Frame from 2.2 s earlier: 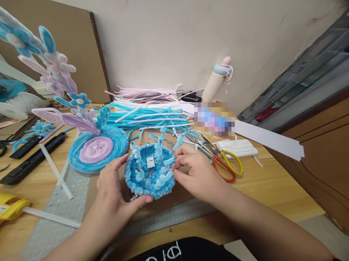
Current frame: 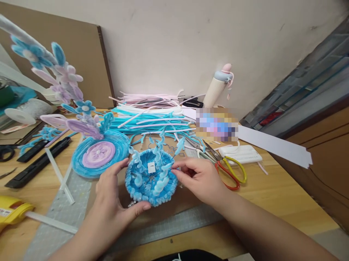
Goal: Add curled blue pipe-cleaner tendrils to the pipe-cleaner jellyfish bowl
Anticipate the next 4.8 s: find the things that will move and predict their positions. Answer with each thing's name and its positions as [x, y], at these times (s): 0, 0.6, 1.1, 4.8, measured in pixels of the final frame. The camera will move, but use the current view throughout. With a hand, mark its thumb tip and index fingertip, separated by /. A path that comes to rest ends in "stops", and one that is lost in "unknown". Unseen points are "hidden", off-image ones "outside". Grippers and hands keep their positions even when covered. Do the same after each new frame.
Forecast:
right hand: [174, 170]/[169, 168] [172, 172]/[165, 174] stops

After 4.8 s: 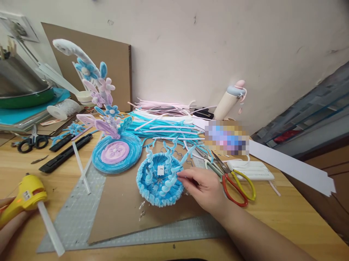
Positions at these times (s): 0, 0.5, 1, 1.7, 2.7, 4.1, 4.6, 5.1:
curled blue pipe-cleaner tendril: [182, 162] [185, 162] hidden hidden [190, 164] [188, 159] [182, 160] [182, 159]

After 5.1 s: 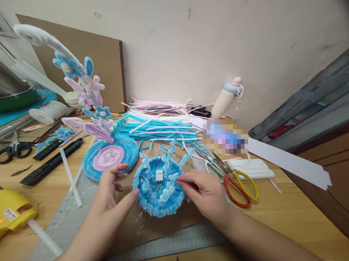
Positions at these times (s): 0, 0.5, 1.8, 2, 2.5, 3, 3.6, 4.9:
blue pipe-cleaner jellyfish bowl: [159, 186] [158, 187] [156, 180] [156, 179] [156, 180] [158, 186] stops
curled blue pipe-cleaner tendril: [182, 163] [183, 164] [196, 178] [196, 182] [195, 181] [186, 172] [185, 178] [183, 183]
left hand: [136, 182]/[126, 167] [151, 186]/[141, 171] [152, 191]/[145, 164] [151, 193]/[143, 163] [151, 192]/[145, 164] [146, 182]/[145, 173] [123, 167]/[121, 160] [125, 167]/[122, 160]
right hand: [178, 181]/[175, 182] [179, 184]/[176, 183] [182, 184]/[179, 187] [183, 185]/[180, 187] [183, 186]/[179, 188] [178, 188]/[176, 189] [178, 192]/[176, 193] [177, 196]/[176, 193]

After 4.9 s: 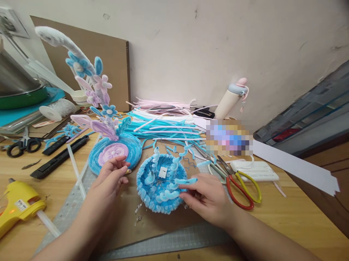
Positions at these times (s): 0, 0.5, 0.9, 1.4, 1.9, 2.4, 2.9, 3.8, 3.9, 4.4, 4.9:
curled blue pipe-cleaner tendril: [187, 181] [188, 175] [191, 174] [192, 176] [192, 176] [193, 175] [188, 172] [191, 172] [191, 172] [193, 181] [195, 179]
right hand: [180, 194]/[179, 191] [181, 191]/[179, 191] [182, 189]/[180, 191] [182, 191]/[180, 190] [181, 191]/[181, 190] [182, 190]/[181, 191] [179, 189]/[178, 188] [183, 187]/[181, 189] [183, 188]/[180, 188] [183, 193]/[181, 190] [186, 194]/[183, 191]

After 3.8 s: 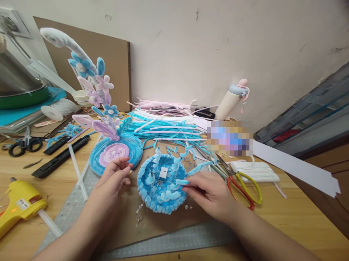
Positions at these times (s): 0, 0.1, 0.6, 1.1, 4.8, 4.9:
curled blue pipe-cleaner tendril: [191, 173] [191, 172] [194, 182] [196, 179] hidden hidden
right hand: [184, 187]/[182, 189] [184, 188]/[181, 189] [184, 193]/[181, 190] [186, 194]/[184, 191] outside unknown

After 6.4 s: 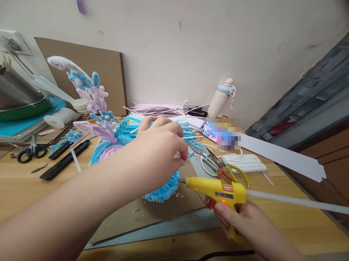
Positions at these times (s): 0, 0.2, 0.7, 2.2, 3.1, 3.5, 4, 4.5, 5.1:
yellow hot glue gun: [222, 194] [216, 181] [204, 176] [199, 176] [198, 176] [198, 176] [198, 176] [197, 175] [199, 181]
left hand: [182, 158]/[185, 164] [181, 156]/[181, 163] [176, 158]/[172, 161] [177, 162]/[174, 163] stops
right hand: [211, 199]/[206, 203] [207, 189]/[205, 193] [196, 184]/[192, 181] [192, 185]/[203, 189] [191, 185]/[204, 189] [193, 185]/[212, 191] [191, 186]/[202, 190] [190, 184]/[195, 189] [193, 190]/[198, 197]

